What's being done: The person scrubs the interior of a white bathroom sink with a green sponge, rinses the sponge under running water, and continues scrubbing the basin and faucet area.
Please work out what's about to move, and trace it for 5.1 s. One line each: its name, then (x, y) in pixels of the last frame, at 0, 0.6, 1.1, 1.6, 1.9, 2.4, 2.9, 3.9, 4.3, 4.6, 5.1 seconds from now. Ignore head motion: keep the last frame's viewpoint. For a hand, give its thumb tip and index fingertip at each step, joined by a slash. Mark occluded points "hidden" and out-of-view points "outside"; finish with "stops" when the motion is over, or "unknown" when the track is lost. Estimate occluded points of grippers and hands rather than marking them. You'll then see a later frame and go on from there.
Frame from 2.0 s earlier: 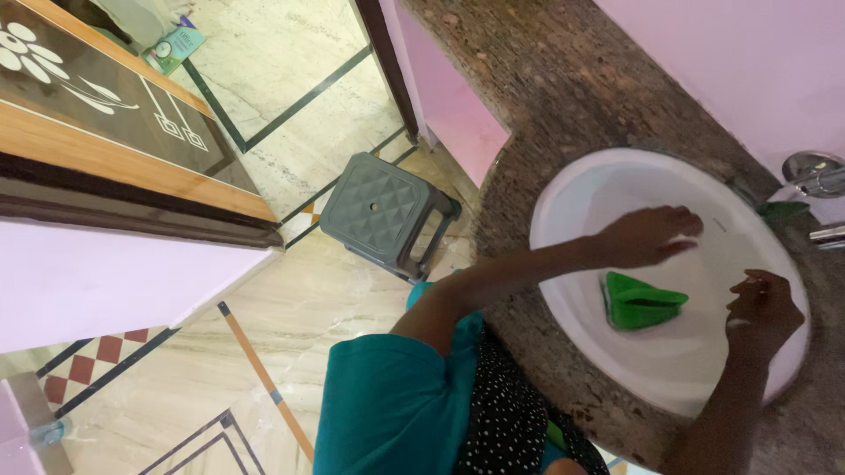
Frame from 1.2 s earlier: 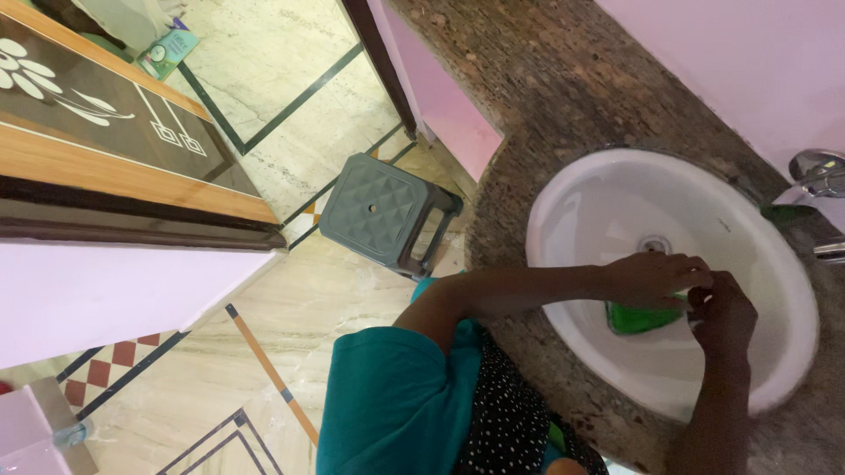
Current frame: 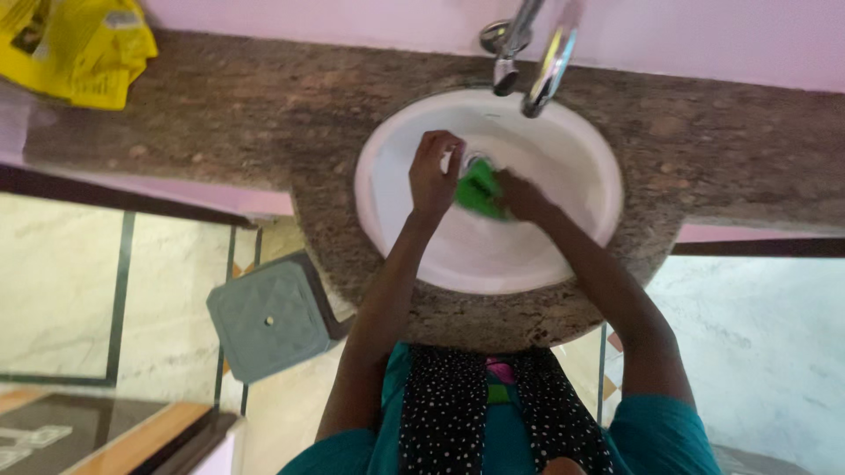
green scrub brush: (481, 190) (472, 212) (448, 205) (499, 177) (478, 199) (516, 174) (464, 190) (519, 217) (510, 215) (517, 210) (508, 208)
left hand: (459, 147)/(457, 144) (462, 150)/(462, 147) (471, 145)/(470, 145) (473, 141)/(472, 141) (462, 144)/(462, 143) (464, 142)/(463, 144) (468, 144)/(465, 144) (476, 146)/(473, 146) (477, 147)/(478, 151) (477, 151)/(477, 152) (488, 176)/(484, 169)
right hand: (487, 204)/(490, 174) (482, 230)/(476, 187) (445, 219)/(436, 182) (490, 203)/(487, 169) (479, 214)/(483, 197) (515, 200)/(525, 192) (468, 201)/(474, 186) (522, 218)/(520, 208) (499, 224)/(507, 205) (495, 215)/(507, 203) (500, 206)/(499, 188)

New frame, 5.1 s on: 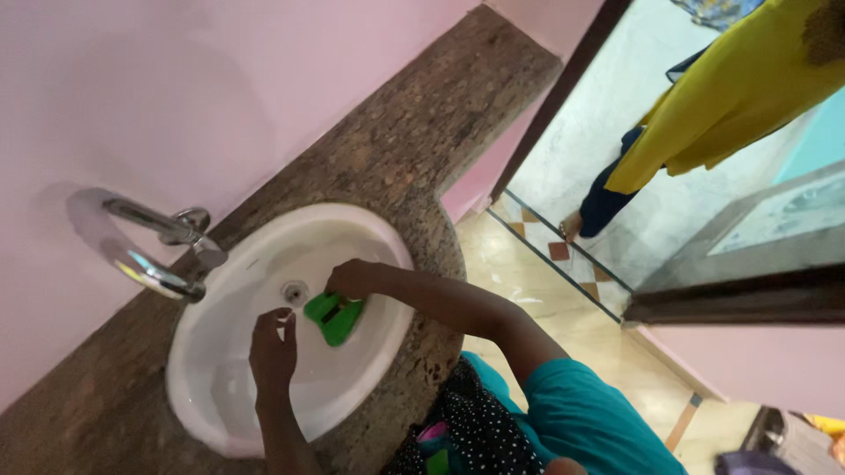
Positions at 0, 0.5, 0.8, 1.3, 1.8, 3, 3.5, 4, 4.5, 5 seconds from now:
green scrub brush: (335, 315) (337, 316) (339, 323) (363, 303) (293, 350) (377, 302) (356, 326) (302, 342) (302, 305) (340, 290)
left hand: (292, 318)/(288, 314) (325, 325)/(312, 308) (315, 322)/(311, 326) (341, 308)/(338, 309) (278, 349)/(276, 353) (355, 311)/(345, 316) (344, 329)/(331, 334) (299, 343)/(280, 351) (289, 315)/(284, 323) (334, 283)/(320, 296)
right hand: (343, 307)/(331, 295) (341, 302)/(331, 297) (345, 305)/(329, 297) (333, 278)/(328, 272) (322, 271)/(323, 269) (322, 262)/(326, 260) (326, 263)/(325, 261) (323, 264)/(321, 264) stops

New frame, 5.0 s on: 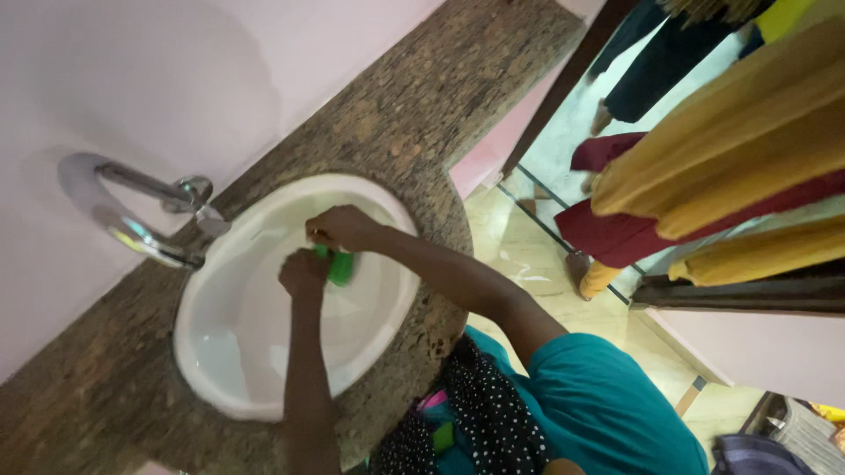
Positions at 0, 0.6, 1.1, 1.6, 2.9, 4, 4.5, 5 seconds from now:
green scrub brush: (335, 264) (341, 265) (317, 326) (367, 274) (336, 292) (335, 266) (274, 311) (273, 292)
left hand: (329, 257)/(315, 269) (327, 267)/(321, 273) (302, 316)/(301, 317) (352, 276)/(340, 271) (314, 286)/(314, 287) (337, 268)/(326, 267) (277, 310)/(274, 314) (284, 300)/(278, 301)

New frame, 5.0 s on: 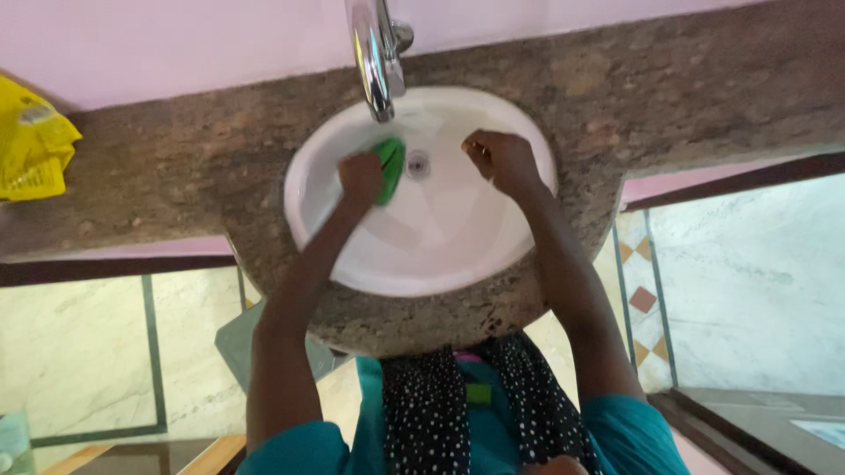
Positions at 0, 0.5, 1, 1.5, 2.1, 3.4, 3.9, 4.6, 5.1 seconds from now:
green scrub brush: (387, 170) (437, 172) (395, 165) (392, 230) (361, 217) (317, 207) stops
left hand: (385, 183)/(380, 181) (424, 167)/(420, 169) (408, 159)/(403, 162) (409, 209)/(402, 197) (401, 204)/(390, 197) (405, 154)/(422, 150) (386, 148)/(406, 151) (374, 147)/(398, 146) (374, 159)/(399, 143)
right hand: (465, 151)/(467, 149) (466, 151)/(468, 148) (460, 154)/(462, 150) (456, 156)/(459, 154) (455, 158)/(458, 156) (415, 149)/(411, 153) (409, 144)/(396, 153) (406, 156)/(401, 163) (415, 143)/(399, 139)

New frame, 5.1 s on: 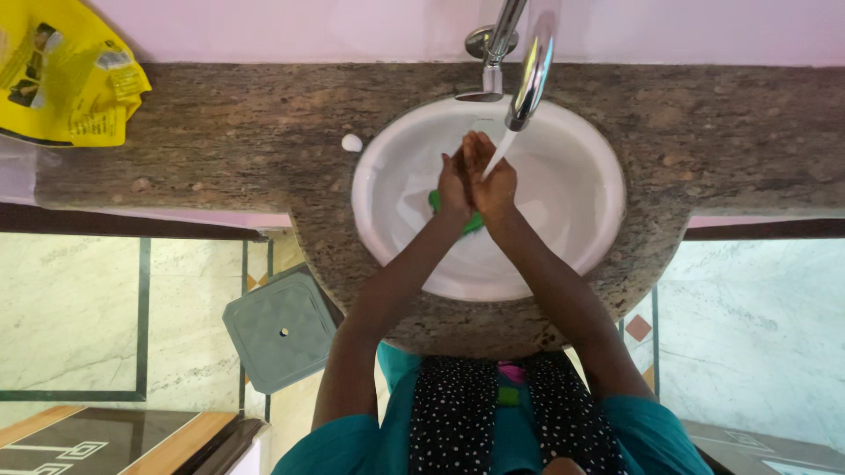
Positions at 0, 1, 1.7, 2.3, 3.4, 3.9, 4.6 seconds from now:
left hand: (442, 157)/(470, 145) (452, 153)/(420, 128) (424, 146)/(451, 139) (343, 126)/(373, 117) (372, 129)/(400, 133) (408, 148)/(418, 149) (418, 180)/(416, 182)
right hand: (494, 149)/(479, 142) (485, 151)/(479, 155) (481, 156)/(477, 158) (468, 146)/(464, 150) (475, 156)/(476, 159) (446, 222)/(440, 237) (434, 215)/(428, 231)

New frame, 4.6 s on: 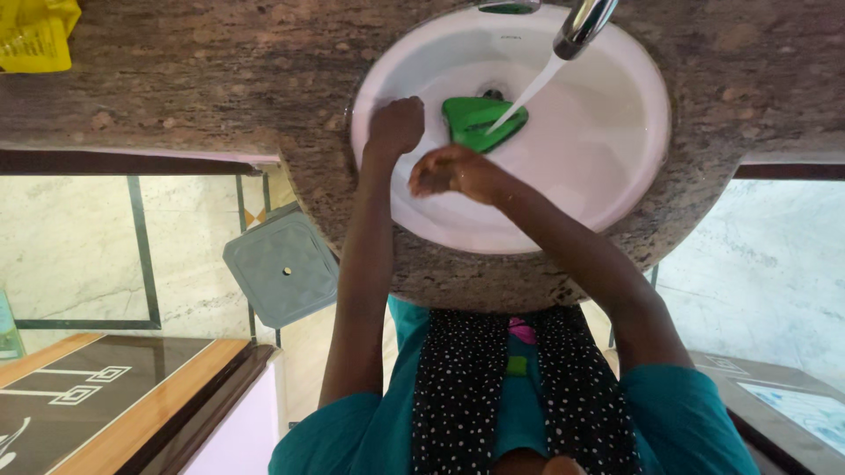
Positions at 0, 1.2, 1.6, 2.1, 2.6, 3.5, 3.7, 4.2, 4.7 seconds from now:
left hand: (416, 115)/(414, 117) (478, 154)/(468, 153) (490, 155)/(482, 147) (489, 153)/(484, 144) (489, 151)/(477, 148) (474, 149)/(464, 151) (480, 148)/(463, 147) (488, 141)/(475, 136) (481, 145)/(468, 141)
right hand: (436, 159)/(429, 177) (518, 210)/(521, 221) (511, 81)/(501, 97) (532, 221)/(551, 228) (497, 98)/(496, 120) (489, 90)/(486, 101) (458, 64)/(441, 71) (531, 79)/(522, 80) (569, 53)/(560, 45)

